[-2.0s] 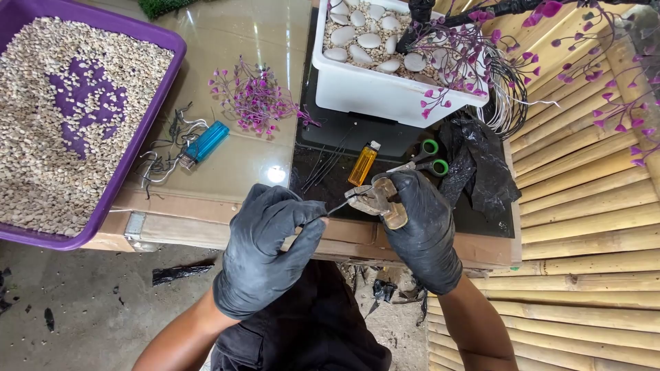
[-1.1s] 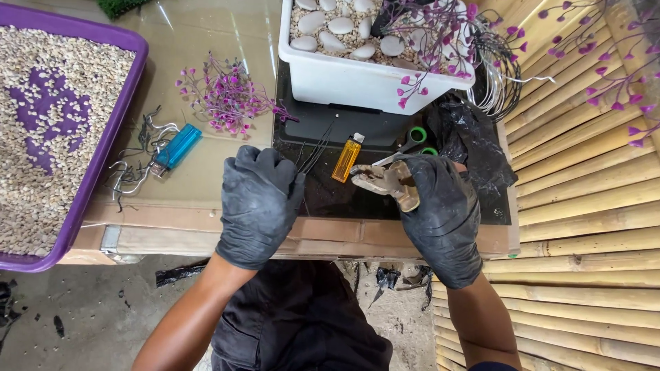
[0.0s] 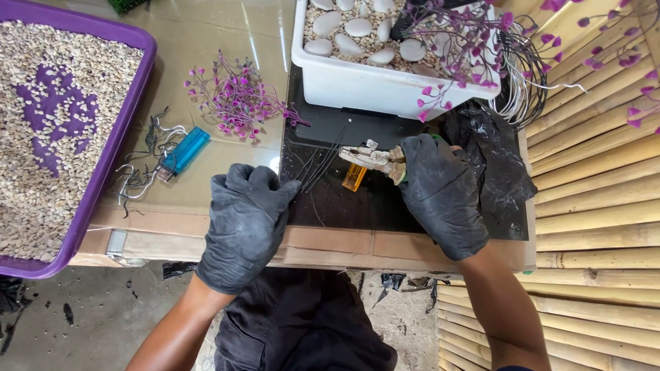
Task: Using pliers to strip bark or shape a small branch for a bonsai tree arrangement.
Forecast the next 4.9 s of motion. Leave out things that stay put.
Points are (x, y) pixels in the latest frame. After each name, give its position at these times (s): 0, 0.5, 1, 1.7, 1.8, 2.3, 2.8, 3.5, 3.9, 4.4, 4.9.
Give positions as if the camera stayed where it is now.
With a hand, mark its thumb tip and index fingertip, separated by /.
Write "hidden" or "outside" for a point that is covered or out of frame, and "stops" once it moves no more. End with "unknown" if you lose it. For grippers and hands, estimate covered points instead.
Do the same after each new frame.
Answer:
rusty pliers with green-yellow handles: (392, 163) (391, 154) (389, 159) (383, 155) (384, 156) (382, 156) (399, 163) (379, 160) (374, 173) (369, 175) (364, 179)
short bent dark wire: hidden hidden hidden hidden hidden (127, 165) (292, 174) (301, 193) (316, 203) (320, 207) (321, 210)
left hand: (291, 198)/(296, 183) (297, 209)/(303, 188) (301, 204)/(302, 182) (177, 173)/(166, 175) (169, 175)/(170, 183) (134, 134)/(126, 138) (289, 182)/(290, 184) (298, 216)/(299, 217) (320, 223)/(320, 216) (326, 228)/(327, 223) (331, 229)/(327, 227)
right hand: (405, 159)/(406, 158) (377, 169)/(396, 132) (365, 174)/(397, 131) (369, 172)/(393, 138) (371, 172)/(396, 145) (374, 169)/(394, 143) (399, 152)/(403, 133) (377, 137)/(384, 106) (362, 162)/(377, 125) (351, 171)/(370, 127) (367, 156)/(369, 141)

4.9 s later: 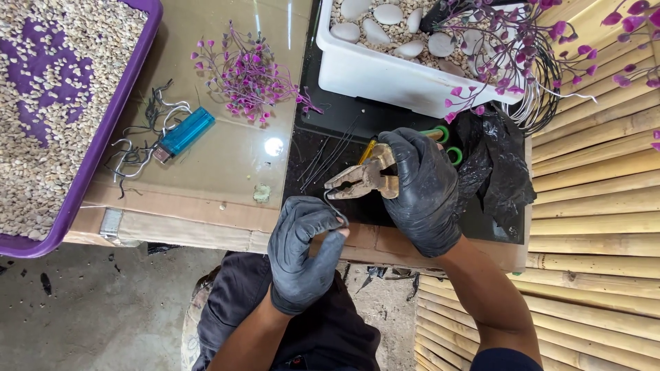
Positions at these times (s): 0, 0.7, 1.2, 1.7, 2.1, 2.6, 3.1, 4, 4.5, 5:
rusty pliers with green-yellow handles: (375, 175) (366, 182) (367, 189) (370, 187) (377, 180) (375, 182) (377, 184) (371, 186) (366, 184) (369, 193)
short bent dark wire: (331, 204) (319, 214) (319, 219) (319, 220) (320, 216) (320, 219) (323, 223) (317, 217) (314, 204) (315, 218)
left hand: (342, 225)/(339, 223) (342, 221)/(314, 207) (338, 229)/(318, 206) (340, 227)/(331, 228) (335, 224)/(340, 215) (336, 229)/(344, 220) (339, 234)/(347, 225) (335, 234)/(331, 226) (317, 218)/(291, 211) (303, 231)/(308, 221)
right hand: (380, 152)/(385, 137) (370, 166)/(378, 145) (371, 171)/(372, 157) (379, 165)/(378, 150) (391, 153)/(381, 140) (388, 160)/(378, 142) (389, 154)/(378, 139) (373, 164)/(378, 154) (376, 165)/(376, 157) (372, 165)/(373, 161)

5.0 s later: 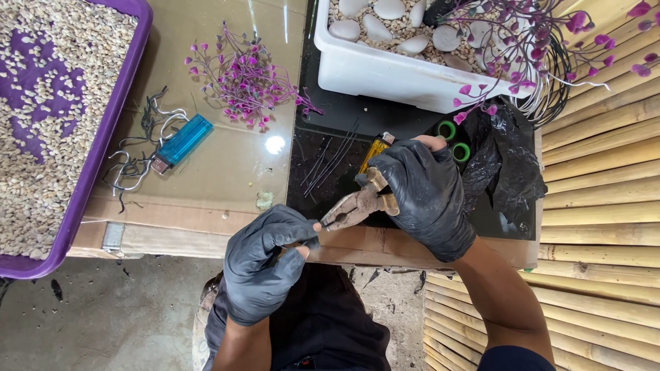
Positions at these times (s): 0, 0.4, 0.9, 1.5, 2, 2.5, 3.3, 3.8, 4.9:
left hand: (308, 244)/(313, 232) (311, 234)/(311, 227) (310, 234)/(312, 226) (310, 232)/(311, 228) (311, 237)/(311, 230) (305, 238)/(311, 236) (301, 239)/(306, 235) (302, 228)/(302, 229) (305, 227)/(303, 232)
right hand: (377, 168)/(378, 164) (382, 163)/(378, 150) (388, 165)/(377, 147) (393, 165)/(375, 144) (387, 171)/(375, 153) (377, 177)/(372, 163) (392, 162)/(377, 143) (397, 169)/(373, 145) (386, 162)/(375, 148)

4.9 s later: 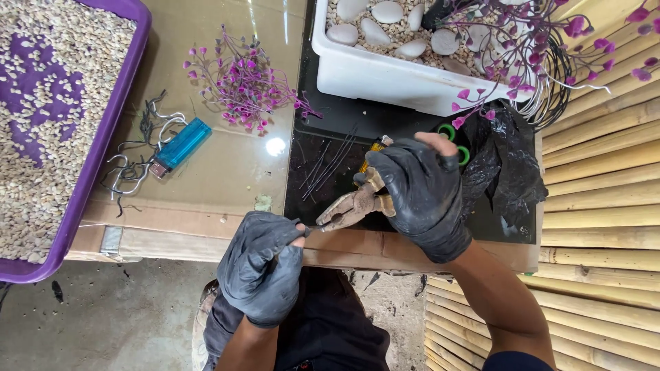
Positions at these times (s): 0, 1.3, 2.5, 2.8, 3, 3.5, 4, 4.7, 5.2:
left hand: (301, 232)/(300, 237) (299, 237)/(297, 241) (299, 229)/(299, 235) (301, 230)/(300, 233) (300, 230)/(301, 236) (302, 229)/(300, 236) (302, 229)/(302, 235) (307, 229)/(303, 228) (315, 230)/(307, 233)
right hand: (384, 165)/(373, 151) (382, 171)/(371, 153) (373, 174)/(365, 159) (375, 170)/(365, 157) (375, 171)/(364, 157) (371, 184)/(364, 167) (363, 190)/(365, 170) (376, 174)/(371, 155) (375, 181)/(367, 159)

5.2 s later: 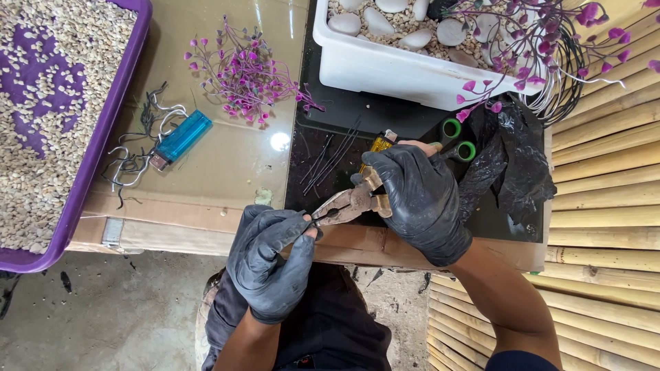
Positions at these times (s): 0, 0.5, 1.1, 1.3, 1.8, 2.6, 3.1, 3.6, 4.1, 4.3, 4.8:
short bent dark wire: (311, 222) (314, 219) (312, 206) (318, 206) (308, 212) (308, 210) (308, 218) (311, 214) (297, 215) (301, 215) (303, 215)
left hand: (314, 226)/(306, 228) (303, 232)/(306, 226) (297, 213)/(302, 207) (299, 223)/(307, 208) (293, 232)/(302, 213) (297, 230)/(308, 204) (299, 231)/(307, 216) (292, 229)/(308, 213) (290, 223)/(296, 206) (293, 226)/(297, 211) (295, 230)/(299, 208)
right hand: (377, 177)/(369, 154) (388, 174)/(371, 158) (391, 165)/(378, 148) (391, 165)/(385, 147) (362, 187)/(368, 145) (361, 166)/(368, 145) (367, 185)/(370, 153) (366, 190)/(370, 156) (362, 186)/(372, 146) (356, 189)/(371, 148) (358, 181)/(373, 149)

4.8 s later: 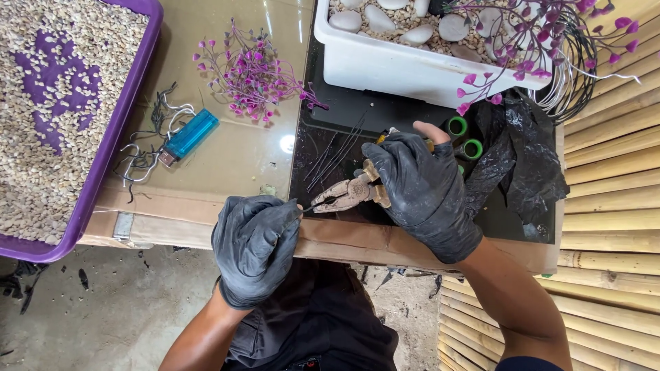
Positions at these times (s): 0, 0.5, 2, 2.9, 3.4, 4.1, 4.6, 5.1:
rusty pliers with green-yellow handles: (368, 188) (369, 189) (378, 193) (379, 193) (369, 193) (388, 189) (397, 179) (386, 179)
short bent dark wire: (305, 210) (308, 211) (312, 230) (306, 234) (297, 230) (312, 196) (320, 199) (329, 201)
left hand: (296, 224)/(300, 202) (296, 228)/(303, 207) (306, 247)/(308, 225) (292, 237)/(293, 239) (277, 237)/(281, 240) (289, 206)/(285, 204) (300, 201)/(303, 204) (309, 208)/(318, 208)
right hand: (361, 177)/(377, 146) (367, 186)/(375, 148) (375, 178)/(378, 143) (397, 162)/(380, 146) (389, 167)/(368, 150) (368, 171)/(378, 146) (380, 164)/(401, 127) (386, 159)/(392, 126)

